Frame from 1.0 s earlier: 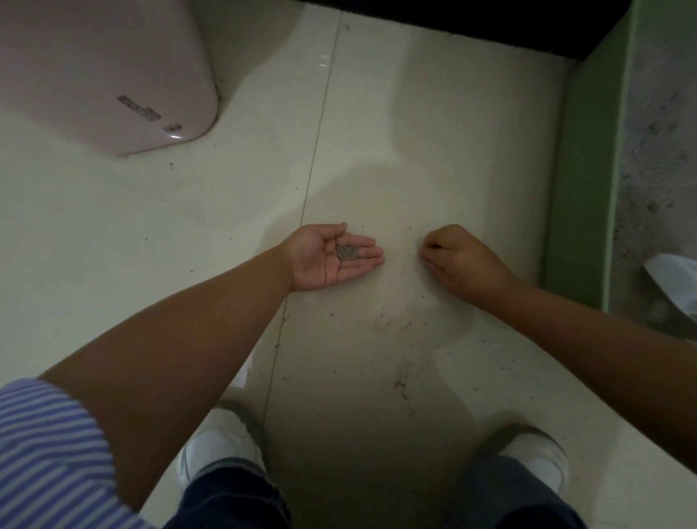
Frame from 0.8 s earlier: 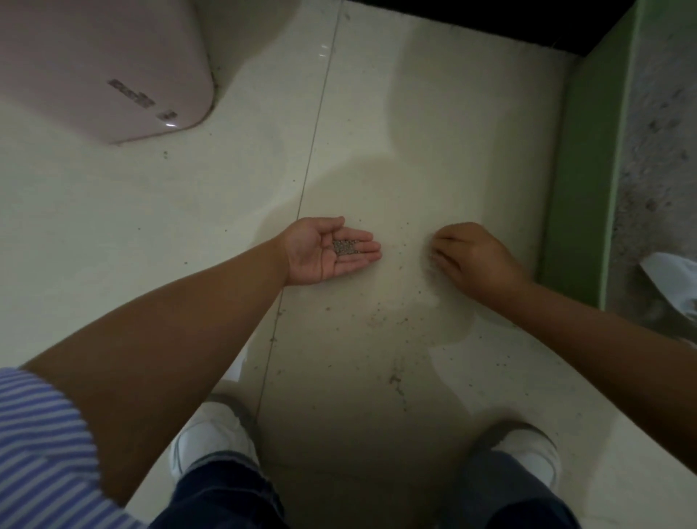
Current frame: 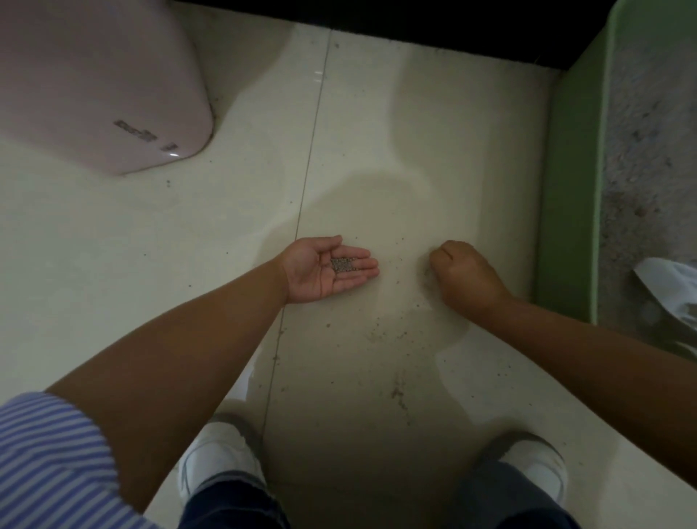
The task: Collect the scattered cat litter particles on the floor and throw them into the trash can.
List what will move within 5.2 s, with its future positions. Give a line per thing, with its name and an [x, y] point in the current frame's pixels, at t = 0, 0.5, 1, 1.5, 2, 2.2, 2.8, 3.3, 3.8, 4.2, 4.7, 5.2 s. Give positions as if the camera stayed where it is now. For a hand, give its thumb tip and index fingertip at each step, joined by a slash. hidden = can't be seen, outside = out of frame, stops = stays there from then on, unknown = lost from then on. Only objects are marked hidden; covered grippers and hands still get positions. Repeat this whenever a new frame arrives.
handful of gray cat litter granules: [342, 264] [345, 264] [345, 264] [345, 264] [345, 270] [346, 268] [346, 269] [346, 269] [347, 267] [318, 217] outside hidden
left hand: [345, 243]/[374, 263] [345, 245]/[371, 264] [346, 244]/[374, 261] [345, 246]/[371, 264] [347, 253]/[372, 275] [347, 252]/[372, 272] [348, 249]/[375, 270] [348, 249]/[373, 269] [346, 248]/[372, 266] [315, 197]/[347, 204] unknown
right hand: [450, 277]/[449, 287] [417, 236]/[409, 237] [442, 274]/[437, 268] [468, 314]/[454, 294] [439, 245]/[435, 243] [417, 270]/[417, 275] [437, 272]/[440, 252] [467, 308]/[456, 295] [391, 254]/[387, 256] [397, 191]/[393, 190] outside outside

